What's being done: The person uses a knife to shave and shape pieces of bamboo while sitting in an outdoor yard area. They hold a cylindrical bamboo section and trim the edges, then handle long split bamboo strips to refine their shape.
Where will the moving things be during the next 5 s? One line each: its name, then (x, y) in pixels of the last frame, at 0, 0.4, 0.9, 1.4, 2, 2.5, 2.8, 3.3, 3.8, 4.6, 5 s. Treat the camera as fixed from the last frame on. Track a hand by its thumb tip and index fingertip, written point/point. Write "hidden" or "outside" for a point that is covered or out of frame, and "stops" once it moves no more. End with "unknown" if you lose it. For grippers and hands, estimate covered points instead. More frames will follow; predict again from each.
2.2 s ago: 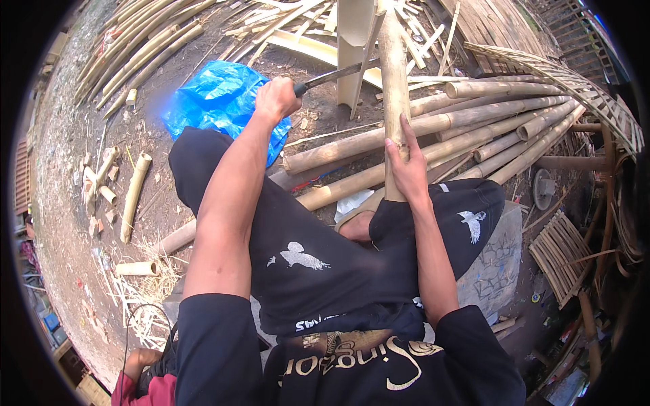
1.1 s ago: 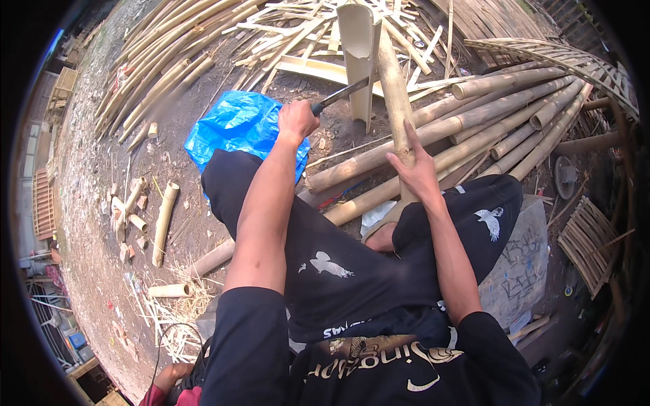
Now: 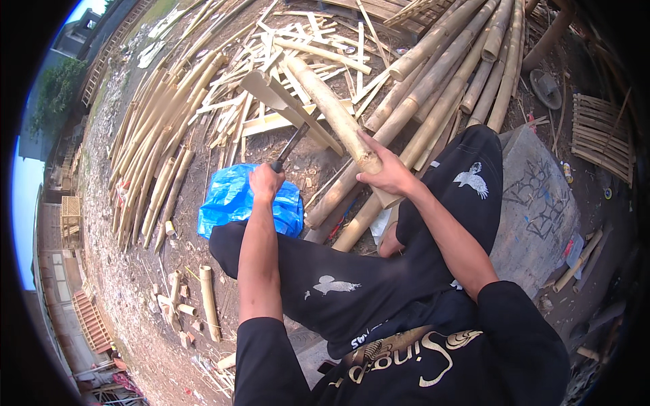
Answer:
long knife with dark handle: (295, 141) (290, 146) (288, 148) (295, 141) (303, 128) (293, 151) (297, 148) (291, 153) (301, 148) (314, 152) (318, 146)
short round bamboo section: (338, 122) (322, 84) (330, 126) (295, 84) (292, 111) (325, 128) (324, 131) (326, 124) (322, 92) (330, 118) (356, 3)
left hand: (279, 169)/(272, 173) (275, 175)/(268, 179) (273, 179)/(263, 182) (280, 174)/(273, 178) (279, 180)/(271, 181) (272, 184)/(264, 186) (279, 182)/(272, 183) (278, 183)/(273, 185) (296, 184)/(288, 187) (308, 183)/(301, 182) (309, 183)/(305, 181)
right hand: (360, 176)/(359, 130) (342, 159)/(350, 105) (345, 177)/(349, 136) (330, 163)/(333, 123) (314, 178)/(320, 136) (334, 172)/(332, 147) (330, 183)/(339, 146) (340, 172)/(341, 145) (335, 139)/(347, 102) (349, 147)/(359, 118) (327, 64)/(385, 1)

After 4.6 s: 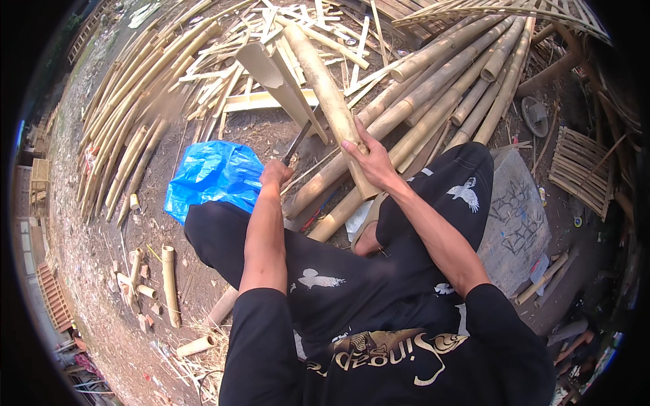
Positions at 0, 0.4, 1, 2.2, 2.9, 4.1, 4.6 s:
long knife with dark handle: (300, 138) (306, 133) (306, 149) (311, 142) (317, 139) (317, 144) (313, 150)
short round bamboo section: (332, 107) (422, 2) (348, 139) (349, 94) (362, 94) (366, 135) (365, 160)
left hand: (289, 169)/(281, 167) (290, 169)/(285, 166) (293, 176)/(289, 174) (300, 172)/(297, 171) (307, 170)/(303, 168) (308, 172)/(301, 171) (303, 176)/(297, 174)
right hand: (348, 140)/(361, 112) (373, 51)/(446, 9) (347, 161)/(360, 137) (353, 138)/(367, 97) (363, 144)/(380, 100) (371, 171)/(386, 142) (373, 190)/(382, 162)

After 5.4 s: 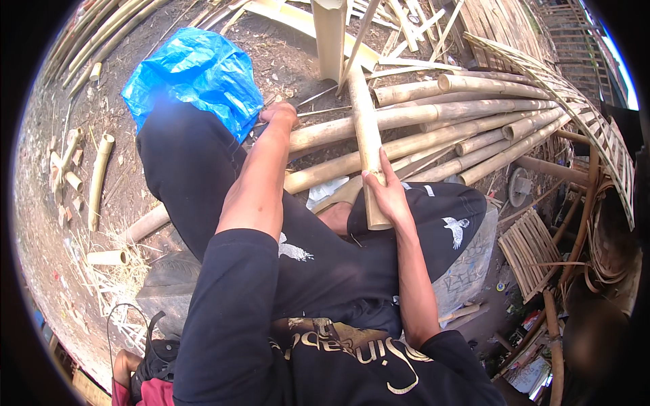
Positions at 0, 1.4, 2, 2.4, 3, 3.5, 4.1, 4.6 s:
long knife with dark handle: (317, 96) (319, 91) (323, 102) (334, 65) (251, 71) (242, 77) (241, 76) (214, 47)
short round bamboo section: (368, 142) (365, 138) (366, 139) (374, 116) (397, 141) (379, 114) (363, 106) (363, 106)
wide split bamboo half: (330, 32) (317, 26) (280, 41) (279, 46) (279, 46) (279, 46) (264, 42) (345, 9)
narrow split bamboo strip: (356, 43) (346, 36) (343, 48) (348, 0) (348, 0) (348, 0) (348, 0) hidden
left hand: (289, 119)/(284, 113) (289, 116)/(288, 117) (298, 125)/(298, 119) (313, 79)/(305, 80) (257, 85)/(257, 90) (248, 100)/(245, 108) (234, 108)/(230, 118) (170, 108)/(150, 114)
right hand: (364, 175)/(383, 148) (360, 171)/(380, 147) (361, 170)/(380, 147) (375, 144)/(388, 121) (387, 161)/(404, 148) (353, 137)/(383, 108) (325, 79)/(330, 78) (372, 4)/outside

